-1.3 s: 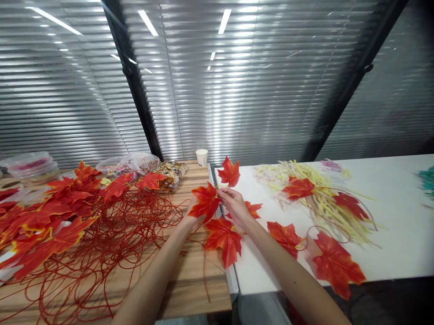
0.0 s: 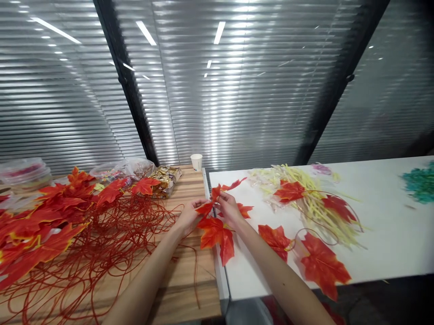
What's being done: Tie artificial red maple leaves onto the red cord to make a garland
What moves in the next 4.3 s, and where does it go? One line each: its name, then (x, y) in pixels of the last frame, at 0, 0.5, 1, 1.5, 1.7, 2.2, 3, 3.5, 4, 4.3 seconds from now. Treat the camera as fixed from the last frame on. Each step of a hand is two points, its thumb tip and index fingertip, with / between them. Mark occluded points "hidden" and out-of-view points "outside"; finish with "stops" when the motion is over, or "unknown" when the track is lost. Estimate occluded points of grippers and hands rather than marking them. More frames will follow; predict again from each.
red cord: (125, 237) (126, 238) (122, 239) (123, 230) (125, 228) (130, 222) (123, 225) (126, 226) (127, 226) (123, 225)
red maple leaf sprig: (215, 195) (217, 195) (213, 194) (216, 196) (212, 196) (209, 198) (219, 197) (218, 193) (219, 187) (218, 186)
left hand: (210, 207)/(212, 205) (213, 213)/(215, 209) (213, 212)/(215, 208) (211, 208)/(213, 208) (212, 210)/(213, 208) (212, 214)/(213, 206) (215, 219)/(217, 212) (208, 204)/(211, 211) (204, 197)/(204, 206) (202, 196)/(203, 203)
right hand: (214, 196)/(213, 196) (217, 194)/(217, 193) (216, 194)/(215, 193) (214, 193)/(215, 197) (216, 192)/(215, 195) (214, 195)/(213, 198) (225, 190)/(225, 193) (226, 190)/(225, 191) (226, 188)/(226, 187) (225, 190)/(225, 192)

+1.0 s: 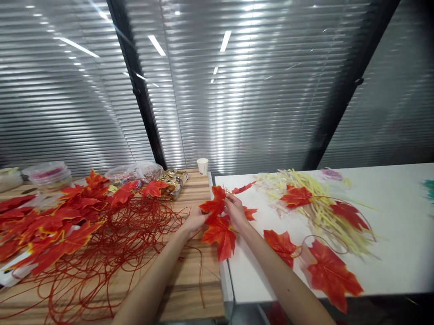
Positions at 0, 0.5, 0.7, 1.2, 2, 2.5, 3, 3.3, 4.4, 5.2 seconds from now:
red cord: (134, 237) (135, 229) (137, 227) (141, 221) (135, 224) (137, 225) (138, 225) (135, 224) (145, 225) (138, 220)
red maple leaf sprig: (218, 198) (221, 200) (218, 200) (215, 202) (224, 200) (223, 196) (224, 191) (224, 190) (237, 194) (253, 195)
red maple leaf sprig: (221, 236) (221, 236) (221, 236) (221, 236) (221, 236) (221, 236) (221, 236) (221, 236) (263, 199) (296, 195)
left hand: (219, 214)/(220, 211) (216, 211)/(218, 211) (217, 213)/(218, 212) (217, 217)/(219, 209) (221, 222)/(222, 215) (214, 207)/(216, 214) (210, 200)/(209, 209) (208, 199)/(209, 206) (214, 208)/(216, 211) (192, 201)/(188, 205)
right hand: (221, 198)/(221, 197) (220, 196)/(220, 200) (221, 196)/(220, 199) (220, 199)/(218, 202) (231, 194)/(230, 196) (231, 194)/(230, 195) (231, 192)/(231, 191) (231, 194)/(231, 196) (243, 186)/(241, 195) (280, 189)/(276, 197)

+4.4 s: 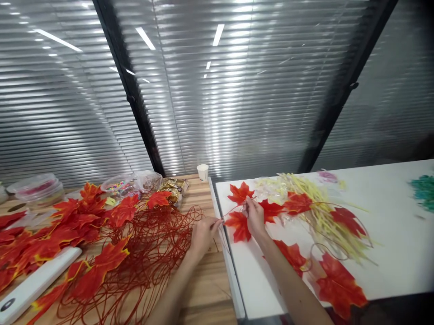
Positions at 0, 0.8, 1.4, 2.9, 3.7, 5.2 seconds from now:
red cord: (153, 246) (144, 239) (134, 241) (145, 243) (142, 251) (146, 259)
red maple leaf sprig: (243, 206) (264, 206) (292, 208) (291, 228) (240, 224) (288, 249)
red maple leaf sprig: (269, 211) (301, 204) (304, 202) (264, 215) stops
yellow-edged red maple leaf sprig: (95, 271) (95, 271) (95, 271) (95, 271) (95, 271) (75, 298)
left hand: (221, 222)/(223, 223) (197, 214)/(193, 217) (178, 211)/(173, 217) (193, 217)/(193, 209) (205, 223)/(209, 219) (71, 279)/(62, 282)
right hand: (248, 198)/(246, 206) (284, 198)/(281, 206) (309, 200)/(305, 209) (233, 210)/(230, 211) (232, 210)/(230, 205) (238, 206)/(236, 203)

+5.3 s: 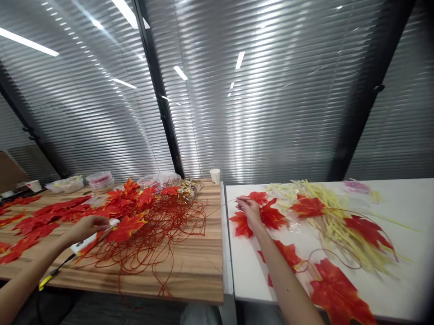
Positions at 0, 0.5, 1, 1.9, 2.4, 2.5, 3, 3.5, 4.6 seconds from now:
red cord: (161, 226) (145, 236) (149, 233) (158, 227) stops
red maple leaf sprig: (250, 209) (247, 208) (236, 196) stops
yellow-edged red maple leaf sprig: (119, 231) (189, 191) (227, 211) (221, 202) (217, 200) (217, 200) (215, 202) stops
left hand: (113, 224)/(109, 227) (192, 195)/(190, 196) (220, 210)/(220, 205) (216, 208)/(217, 201) (221, 212)/(220, 204) (221, 212)/(220, 204) (222, 212)/(220, 205) (223, 212)/(220, 206) (223, 213)/(223, 208)

